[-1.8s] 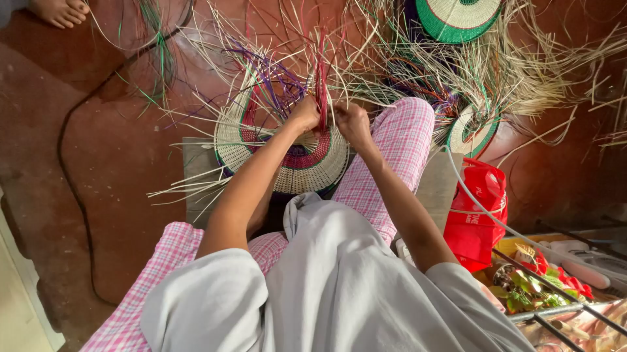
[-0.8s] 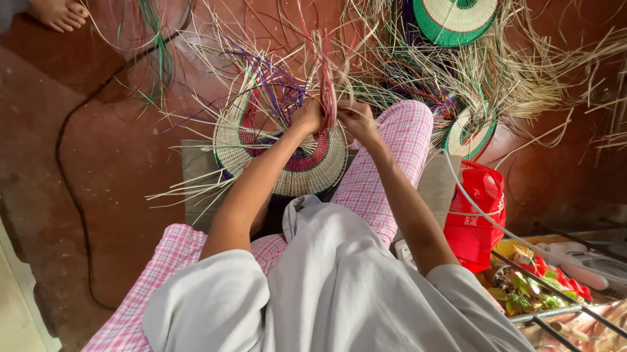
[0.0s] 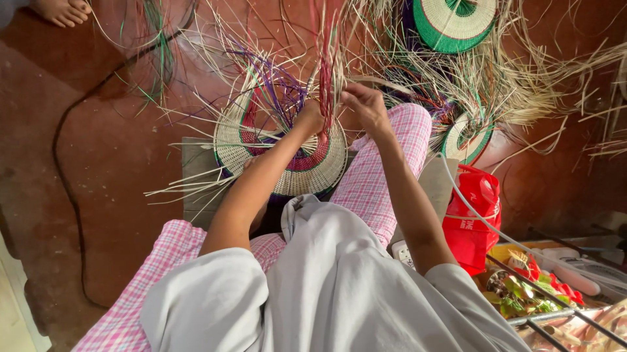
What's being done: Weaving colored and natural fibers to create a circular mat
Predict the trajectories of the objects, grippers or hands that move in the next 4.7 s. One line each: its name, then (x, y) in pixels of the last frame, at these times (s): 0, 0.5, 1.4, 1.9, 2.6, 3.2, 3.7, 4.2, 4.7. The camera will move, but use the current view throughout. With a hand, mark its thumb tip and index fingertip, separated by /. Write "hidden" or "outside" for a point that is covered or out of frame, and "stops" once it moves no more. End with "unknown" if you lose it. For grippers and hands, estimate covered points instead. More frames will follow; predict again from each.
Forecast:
left hand: (336, 126)/(320, 118) (333, 122)/(334, 119) (327, 123)/(319, 120) (338, 119)/(319, 115) (337, 124)/(324, 122) (332, 101)/(326, 103) (297, 39)/(297, 46) (319, 59)/(328, 40) (336, 119)/(344, 103)
right hand: (338, 95)/(336, 90) (333, 106)/(325, 104) (341, 111)/(341, 114) (338, 120)/(340, 114) (340, 123)/(339, 123) (319, 134)/(331, 121) (383, 185)/(381, 189) (402, 207)/(430, 187) (355, 129)/(354, 101)

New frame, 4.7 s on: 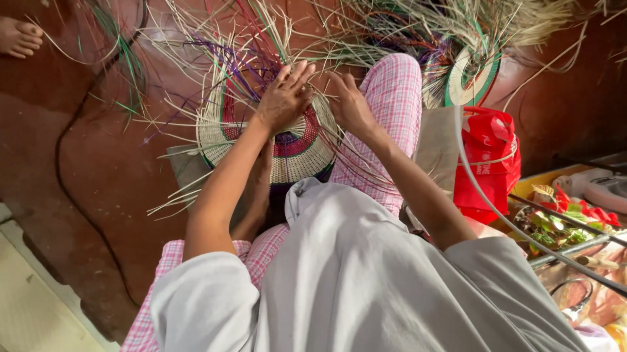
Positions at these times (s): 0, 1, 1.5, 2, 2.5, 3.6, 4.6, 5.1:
left hand: (313, 97)/(319, 77) (315, 99)/(313, 101) (323, 88)/(323, 87) (310, 83)/(308, 86) (321, 84)/(322, 77) (316, 77)/(313, 83) (227, 182)/(218, 184) (229, 176)/(222, 185)
right hand: (337, 103)/(328, 73) (337, 32)/(332, 41) (373, 26)/(362, 36) (324, 100)/(315, 92) (336, 67)/(332, 73) (359, 57)/(352, 50) (313, 94)/(311, 89) (288, 107)/(289, 105)

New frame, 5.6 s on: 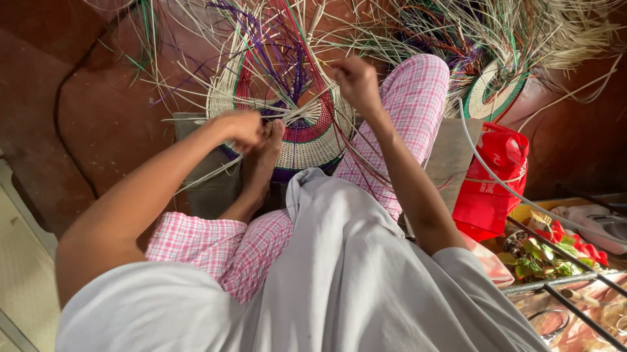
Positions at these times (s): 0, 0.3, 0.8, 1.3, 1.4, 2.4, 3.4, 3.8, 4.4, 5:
left hand: (256, 140)/(250, 146) (334, 76)/(330, 85) outside/(310, 4) outside/(301, 6) (305, 5)/(305, 19) (322, 94)/(318, 99) (314, 92)/(310, 92) (323, 89)/(318, 94) (319, 91)/(318, 91) (324, 94)/(323, 87)
right hand: (335, 69)/(331, 68) (339, 87)/(340, 90) (344, 74)/(341, 71) (344, 100)/(340, 71) (336, 112)/(331, 82) (312, 61)/(318, 61) (326, 86)/(336, 81) (322, 93)/(334, 91) (332, 91)/(339, 90) (329, 93)/(335, 91)

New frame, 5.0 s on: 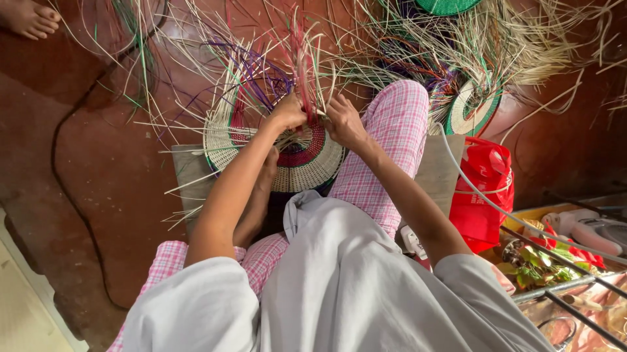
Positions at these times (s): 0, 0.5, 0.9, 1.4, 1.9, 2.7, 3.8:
left hand: (313, 119)/(312, 114) (311, 116)/(308, 115) (313, 113)/(313, 110) (309, 110)/(312, 105) (319, 109)/(312, 104) stops
right hand: (318, 119)/(324, 117) (324, 111)/(331, 107) (317, 116)/(325, 115) (321, 109)/(321, 107) (318, 101)/(317, 98) (322, 112)/(326, 110) (322, 113)/(322, 107)

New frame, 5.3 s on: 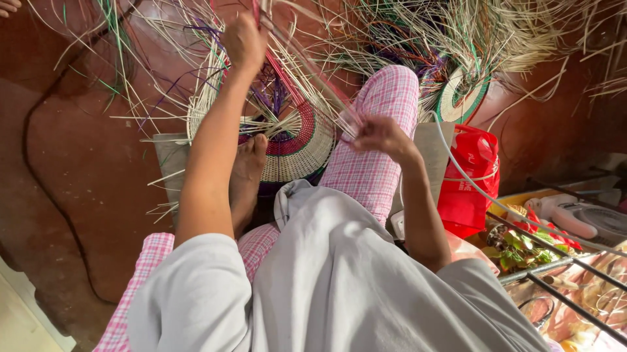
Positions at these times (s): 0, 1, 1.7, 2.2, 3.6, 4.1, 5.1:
left hand: (254, 23)/(256, 30) (315, 98)/(314, 88) (309, 81)/(301, 89) (320, 85)/(315, 87) (316, 71)/(315, 78) (317, 85)/(313, 84) (302, 97)/(302, 99)
right hand: (357, 142)/(352, 126) (370, 117)/(368, 109) (321, 82)/(319, 83) (347, 56)/(340, 52) (358, 60)/(352, 56) (320, 79)/(316, 82) (317, 86)/(310, 79)

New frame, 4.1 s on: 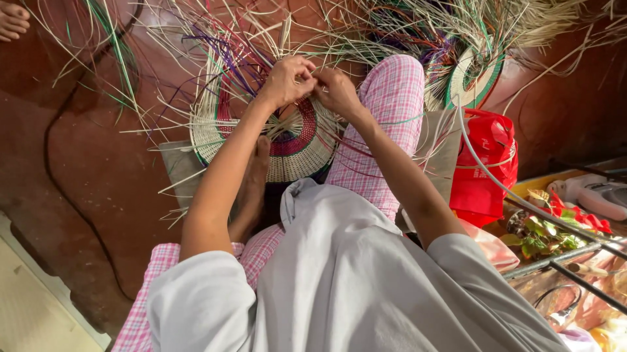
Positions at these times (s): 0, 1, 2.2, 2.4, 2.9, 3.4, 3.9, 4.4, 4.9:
left hand: (314, 86)/(309, 85) (299, 100)/(298, 102) (137, 62)/(127, 55) (222, 89)/(212, 84) (276, 93)/(263, 93) (277, 91)/(267, 93) (258, 95)/(254, 94) (279, 149)/(274, 146) (294, 186)/(293, 184)
right hand: (316, 80)/(313, 83) (313, 87)/(305, 81) (287, 103)/(285, 102) (292, 103)/(292, 105) stops

